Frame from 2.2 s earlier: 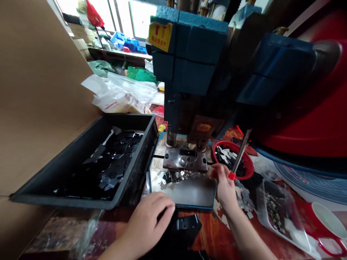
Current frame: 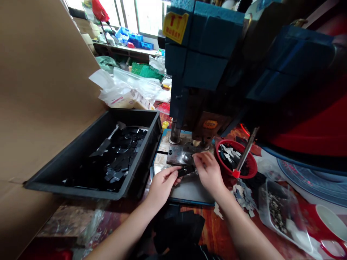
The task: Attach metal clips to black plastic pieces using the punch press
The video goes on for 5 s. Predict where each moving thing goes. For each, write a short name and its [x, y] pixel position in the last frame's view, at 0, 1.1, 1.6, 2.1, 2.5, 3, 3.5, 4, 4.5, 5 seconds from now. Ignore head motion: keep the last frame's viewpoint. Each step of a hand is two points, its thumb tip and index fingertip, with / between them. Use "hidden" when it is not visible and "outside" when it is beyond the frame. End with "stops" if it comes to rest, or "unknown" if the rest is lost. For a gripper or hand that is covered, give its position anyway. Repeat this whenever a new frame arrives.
black plastic piece: [184, 171] [191, 181] [192, 151] stops
small metal clip: hidden hidden hidden hidden hidden hidden [182, 195] [174, 181] stops
left hand: [178, 171]/[181, 168] [176, 183]/[185, 184] [188, 151]/[190, 149] [187, 146]/[191, 143] [187, 148]/[192, 145] [176, 185]/[179, 175] [172, 200]/[181, 198] [184, 176]/[187, 174] [182, 177]/[185, 175] [182, 177]/[184, 175]
right hand: [195, 158]/[191, 156] [201, 184]/[198, 182] [199, 151]/[198, 150] [197, 147]/[194, 146] [196, 147]/[194, 145] [207, 178]/[204, 173] [203, 187]/[202, 178] [201, 198]/[199, 185] [205, 199]/[201, 198] [204, 199]/[199, 197]

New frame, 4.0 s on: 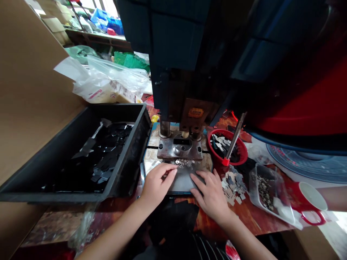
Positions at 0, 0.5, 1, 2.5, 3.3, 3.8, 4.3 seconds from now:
small metal clip: [165, 176] [164, 176] [163, 175] [161, 164] [170, 143] [161, 147] [162, 147]
left hand: [174, 170]/[177, 168] [173, 171]/[176, 169] [172, 171]/[175, 169] [171, 159]/[173, 158] [177, 140]/[178, 139] [170, 142]/[172, 142] [170, 143]/[172, 142]
right hand: [194, 189]/[192, 177] [198, 190]/[193, 189] [196, 190]/[191, 189] [182, 148]/[180, 143] [188, 146]/[184, 141] [188, 153]/[184, 149] [184, 142]/[182, 142]

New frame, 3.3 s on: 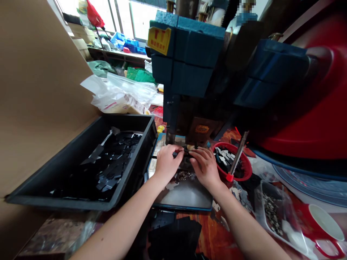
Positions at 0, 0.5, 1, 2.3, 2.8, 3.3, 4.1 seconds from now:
small metal clip: [176, 154] [167, 158] [167, 158] [174, 152] hidden hidden hidden
left hand: [182, 151]/[183, 151] [176, 154]/[177, 153] [176, 154]/[177, 153] [179, 149]/[180, 146] [173, 174]/[176, 171] [170, 175]/[172, 173] [174, 180]/[175, 174]
right hand: [192, 159]/[189, 152] [193, 165]/[188, 161] [188, 154]/[187, 154] [191, 160]/[189, 154] [230, 179]/[217, 180] [205, 158]/[202, 156] [198, 189]/[193, 188]

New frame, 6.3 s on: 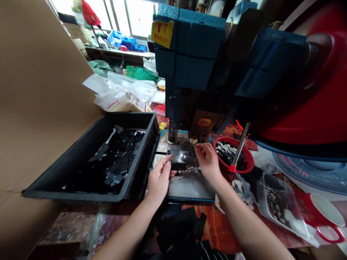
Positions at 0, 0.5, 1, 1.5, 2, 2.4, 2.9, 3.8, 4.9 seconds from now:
black plastic piece: [178, 167] [186, 168] [187, 148] stops
left hand: [169, 162]/[169, 156] [183, 169]/[185, 164] [185, 151]/[184, 152] [185, 147]/[189, 142] [174, 167]/[177, 163] [174, 175]/[177, 169] [167, 161]/[170, 159] [187, 146]/[188, 146] [185, 145]/[186, 144]
right hand: [197, 149]/[194, 149] [190, 169]/[187, 170] [195, 152]/[191, 150] [194, 146]/[191, 142] [200, 185]/[195, 180] [201, 201]/[195, 198] [200, 172]/[197, 172] [196, 153]/[193, 147] [192, 155]/[189, 149]

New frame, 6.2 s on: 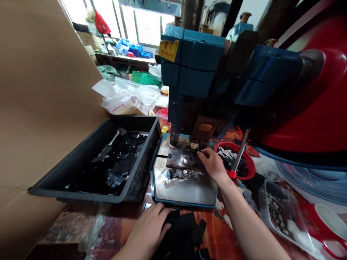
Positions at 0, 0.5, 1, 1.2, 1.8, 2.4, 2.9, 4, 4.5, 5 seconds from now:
black plastic piece: hidden hidden [167, 197] [180, 167] [180, 171] [189, 176] [190, 158] [190, 152] stops
left hand: [164, 225]/[172, 212] [167, 216]/[171, 217] [174, 193]/[178, 191] [176, 169]/[178, 162] [174, 169]/[175, 160] [182, 171]/[187, 175] [185, 158]/[187, 155] [172, 181]/[173, 179] [178, 176]/[177, 172] [176, 177]/[177, 174]
right hand: [198, 151]/[199, 154] [211, 170]/[209, 170] [194, 172]/[192, 175] [195, 154]/[192, 155] [189, 165]/[186, 161] [199, 169]/[193, 171] [197, 159]/[194, 157] [205, 194]/[202, 184] [205, 207]/[198, 200] [201, 168]/[201, 169]

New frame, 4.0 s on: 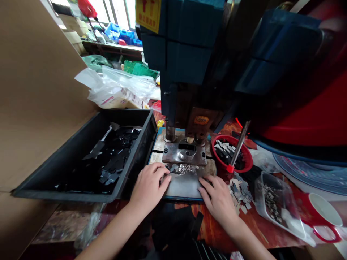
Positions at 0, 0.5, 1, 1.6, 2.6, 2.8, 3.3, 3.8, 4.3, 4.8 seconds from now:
left hand: [168, 177]/[168, 175] [174, 171]/[173, 167] [171, 172]/[173, 170] [165, 164]/[171, 154] [182, 143]/[181, 143] [181, 143]/[181, 143] [181, 144]/[181, 142] [181, 143]/[184, 142] [165, 162]/[165, 156] [163, 172]/[162, 163]
right hand: [202, 189]/[199, 179] [202, 201]/[194, 195] [198, 163]/[197, 164] [187, 153]/[185, 148] [197, 153]/[187, 147] [196, 153]/[186, 148] [197, 153]/[188, 146] [196, 153]/[186, 147] [232, 173]/[220, 168] [242, 179]/[219, 170]

